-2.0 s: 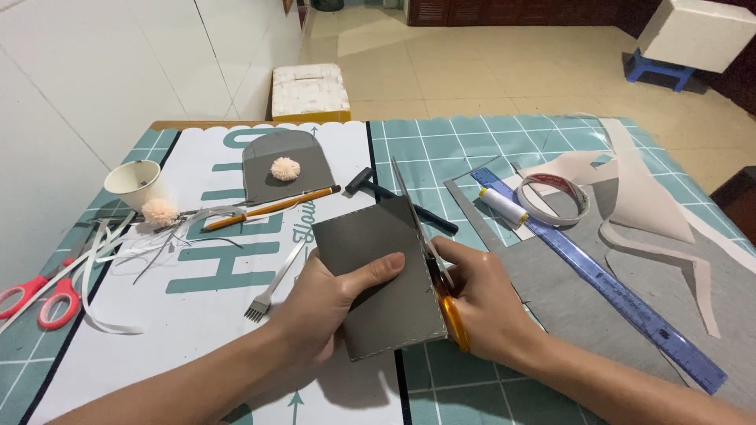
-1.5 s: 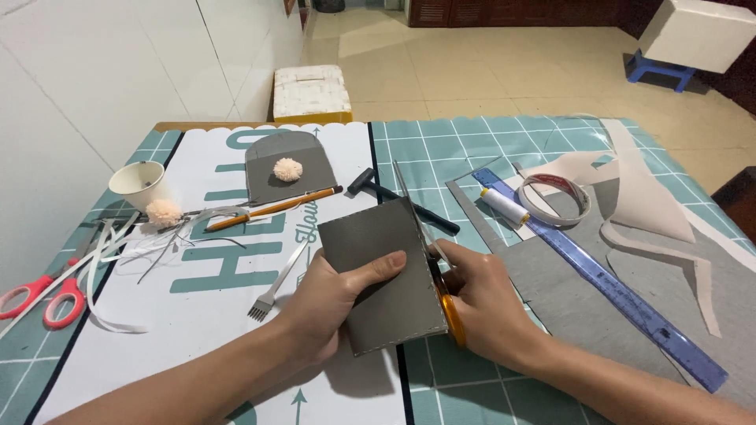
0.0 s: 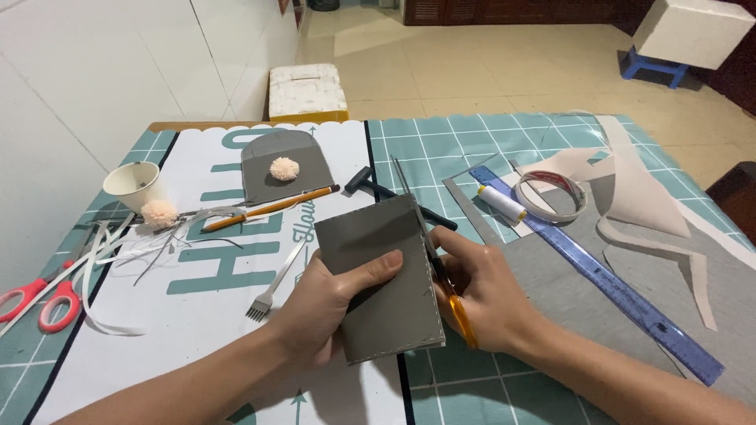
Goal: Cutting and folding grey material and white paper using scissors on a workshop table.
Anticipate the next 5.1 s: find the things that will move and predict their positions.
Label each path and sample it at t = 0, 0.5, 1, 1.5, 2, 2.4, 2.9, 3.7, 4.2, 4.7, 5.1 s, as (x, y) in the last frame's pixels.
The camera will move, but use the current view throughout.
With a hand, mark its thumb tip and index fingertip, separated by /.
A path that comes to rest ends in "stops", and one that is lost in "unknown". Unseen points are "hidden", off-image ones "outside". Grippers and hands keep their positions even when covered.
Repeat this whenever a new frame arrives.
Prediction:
folded grey leather piece: (379, 281) (383, 278) (382, 279) (384, 281) (385, 281) (376, 299) (366, 306) stops
orange-handled scissors: (435, 262) (435, 261) (438, 261) (437, 263) (448, 244) (478, 221) (456, 267) (448, 259) (445, 235) (440, 239) (428, 237)
left hand: (400, 253)/(409, 237) (401, 251)/(407, 242) (402, 253)/(408, 236) (402, 253)/(405, 243) (405, 255)/(408, 240) (417, 292)/(387, 245) (375, 246)/(385, 196) (293, 173)/(301, 187) (223, 181)/(221, 187) (404, 262)/(386, 216) (347, 194)/(313, 199)
right hand: (415, 284)/(413, 272) (405, 285)/(406, 270) (416, 281)/(412, 271) (406, 287)/(405, 269) (427, 261)/(431, 265) (444, 231)/(450, 240) (464, 286)/(438, 306) (458, 288)/(418, 272) (448, 263)/(446, 218) (469, 272)/(450, 209) (444, 266)/(443, 208)

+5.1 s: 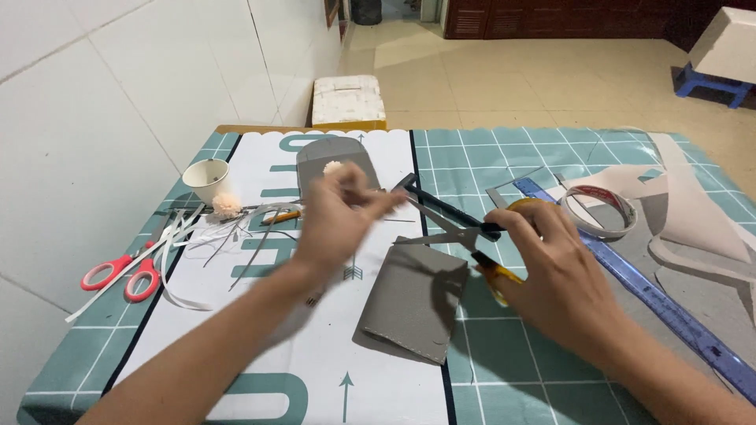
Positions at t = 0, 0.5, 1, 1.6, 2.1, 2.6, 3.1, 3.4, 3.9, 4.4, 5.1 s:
folded grey leather piece: (412, 300) (412, 300) (393, 292) (404, 251) (444, 270) (480, 230) (485, 247) (449, 272) (398, 363) (409, 371) (409, 371)
orange-handled scissors: (476, 240) (506, 259) (520, 263) (547, 315) (547, 315) (547, 315) (547, 315) (547, 315) (547, 315) (547, 315) (537, 296)
left hand: (399, 195)/(369, 198) (370, 221)/(371, 183) (386, 335)/(440, 227) (396, 206)/(436, 185) (428, 265)/(427, 259) (412, 270)/(423, 241) (402, 263)/(421, 203) (380, 235)/(419, 204) (405, 313)/(408, 296) (316, 162)/(319, 159) (357, 187)/(340, 206)
right hand: (486, 271)/(490, 214) (526, 282)/(497, 242) (548, 285)/(518, 226) (450, 278)/(430, 208) (484, 201)/(479, 217) (538, 181)/(530, 171) (527, 189)/(514, 183) (506, 228)/(492, 179) (467, 232)/(459, 228) (537, 181)/(522, 168) (550, 296)/(516, 254)

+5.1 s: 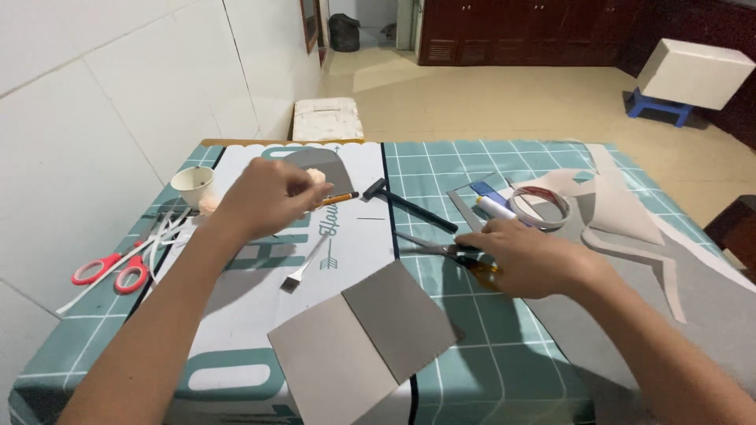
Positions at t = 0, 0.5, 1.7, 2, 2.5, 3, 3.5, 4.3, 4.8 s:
orange-handled scissors: (463, 254) (574, 239) outside outside outside outside outside outside outside
large white sheet: (697, 254) (697, 254) (692, 244) (709, 225) (705, 201) (688, 230) (675, 203) (681, 197) (743, 165)
irregular white scrap with long strip: (621, 213) (621, 213) (621, 213) (621, 213) (621, 213) (621, 213) (621, 213) (595, 186) (569, 202)
blue ruler: (487, 194) (487, 194) (487, 194) (487, 194) (487, 194) (487, 194) (487, 194) (542, 280) (508, 290)
large grey material sheet: (685, 309) (685, 309) (685, 309) (685, 309) (748, 318) (743, 319) (737, 320) (662, 300) (662, 300)
left hand: (329, 187)/(314, 205) (482, 262)/(472, 259) (537, 336)/(540, 285) (537, 335)/(539, 285) (535, 336)/(537, 288) (727, 388)/(741, 311) (674, 346)/(659, 290) (563, 239)/(561, 229) (535, 243)/(528, 244)
right hand: (496, 275)/(469, 243) (565, 256)/(553, 225) (712, 259)/(718, 248) (721, 257)/(708, 248) (750, 226)/outside (712, 243)/(702, 238) (709, 227)/(716, 210) (720, 215)/(732, 199) unknown

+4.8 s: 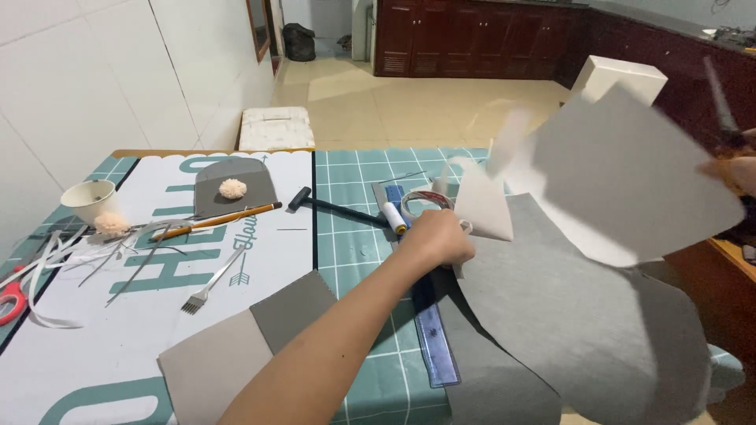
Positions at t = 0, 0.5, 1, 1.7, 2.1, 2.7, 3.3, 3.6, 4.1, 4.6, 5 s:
orange-handled scissors: (704, 181) outside (683, 98) (431, 174) (454, 164) (399, 209) (396, 209) (398, 243) (390, 279) (381, 287) (378, 286)
large white sheet: (620, 169) (677, 129) (525, 147) (309, 175) (237, 97) (246, 93) (248, 89) (206, 71) (236, 155) (247, 168) (248, 163)
irregular white scrap with long strip: (481, 207) (485, 210) (459, 203) stops
left hand: (452, 247)/(449, 248) (474, 240)/(431, 219) (369, 129)/(369, 151) (261, 152)/(248, 140) (206, 133)/(191, 115) (210, 143)/(187, 115) (194, 145)/(176, 114) (179, 131)/(161, 108) (156, 184)/(162, 135) (171, 187)/(188, 148) (171, 185)/(185, 142)

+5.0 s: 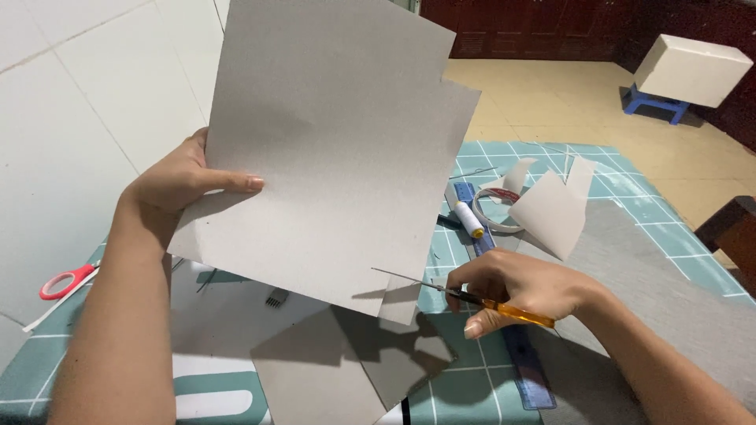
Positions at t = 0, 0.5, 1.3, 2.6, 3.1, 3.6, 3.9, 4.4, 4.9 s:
orange-handled scissors: (470, 299) (464, 296) (456, 272) (490, 287) stops
large white sheet: (327, 159) (324, 157) (264, 76) hidden (682, 196) (667, 209) (635, 199) stops
left hand: (263, 183)/(271, 138) (259, 183)/(269, 138) (242, 126)/(219, 95) (665, 409)/(671, 344) (664, 402)/(669, 341) (672, 398)/(666, 334) (607, 355)/(633, 298) (382, 299)/(360, 277) (380, 322)/(374, 296)
right hand: (461, 334)/(469, 322) (455, 334)/(483, 314) (470, 301)/(467, 263) unknown

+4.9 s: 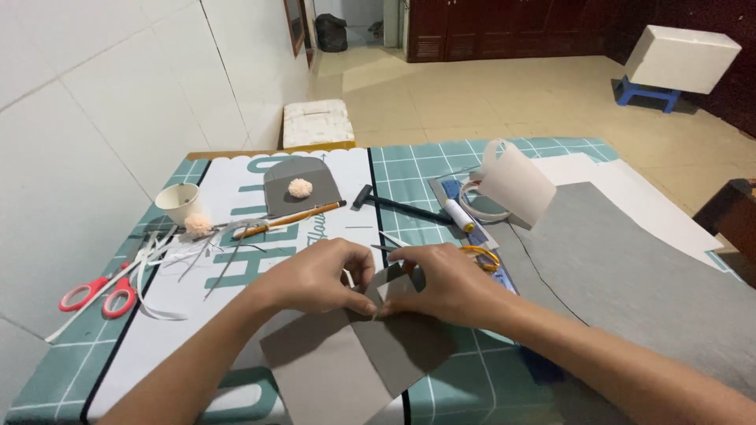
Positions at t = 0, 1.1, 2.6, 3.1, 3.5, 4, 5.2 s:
folded grey leather piece: (357, 352) (360, 286) (378, 248) (373, 253) (375, 245) (376, 245) (377, 276)
small square paper piece: (387, 281) (381, 224) (430, 210) (385, 226) (401, 211) (400, 215) (388, 223)
left hand: (372, 312)/(366, 288) (380, 234)/(370, 231) (379, 236)/(384, 224) (376, 237)/(375, 232) (379, 239)/(376, 244) (382, 240)/(374, 244) (383, 235)/(384, 238)
right hand: (390, 302)/(391, 257) (401, 221)/(384, 214) (429, 209)/(409, 177) (408, 231)/(387, 219) (421, 224)/(397, 211) (424, 227)/(397, 216) (414, 233)/(390, 214)

